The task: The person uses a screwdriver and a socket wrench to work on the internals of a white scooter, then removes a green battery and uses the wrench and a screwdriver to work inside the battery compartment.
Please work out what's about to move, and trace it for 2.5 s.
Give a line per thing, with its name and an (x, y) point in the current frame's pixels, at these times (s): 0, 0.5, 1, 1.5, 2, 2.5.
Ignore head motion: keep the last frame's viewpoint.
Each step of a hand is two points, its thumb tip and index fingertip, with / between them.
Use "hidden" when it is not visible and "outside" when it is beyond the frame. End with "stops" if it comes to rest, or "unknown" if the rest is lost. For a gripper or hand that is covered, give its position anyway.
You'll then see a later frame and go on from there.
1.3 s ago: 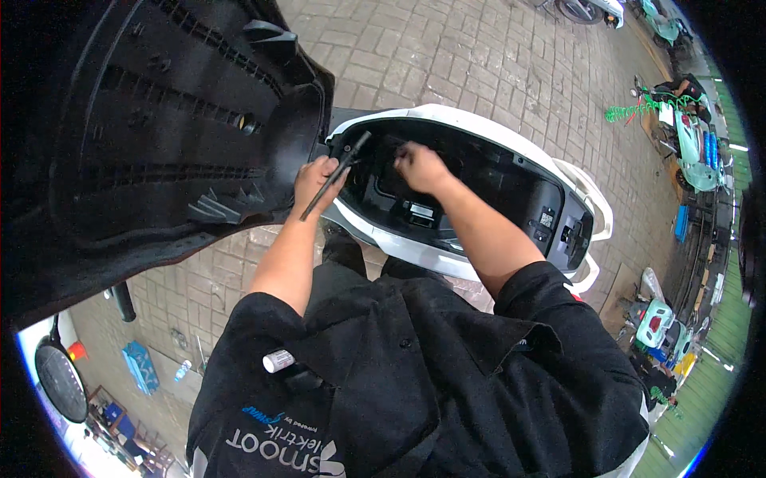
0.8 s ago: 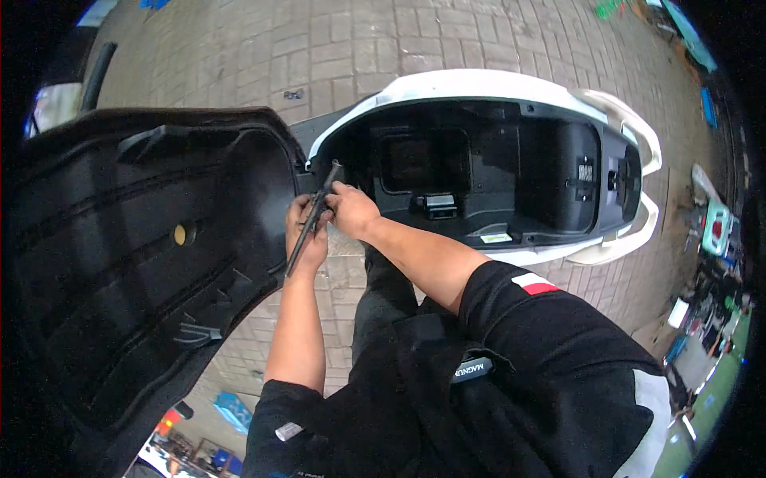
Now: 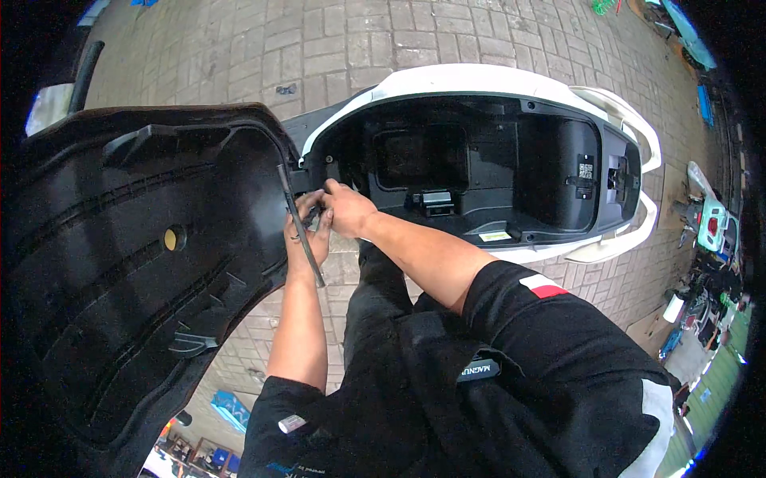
black T-handle socket wrench: (302, 223) (313, 220) (315, 216) (325, 227) (323, 220) (320, 221)
left hand: (331, 211)/(313, 190) (324, 212)/(308, 202) (324, 216)/(317, 198) (336, 220)/(314, 193) (322, 222)/(326, 205) (335, 223)/(320, 194)

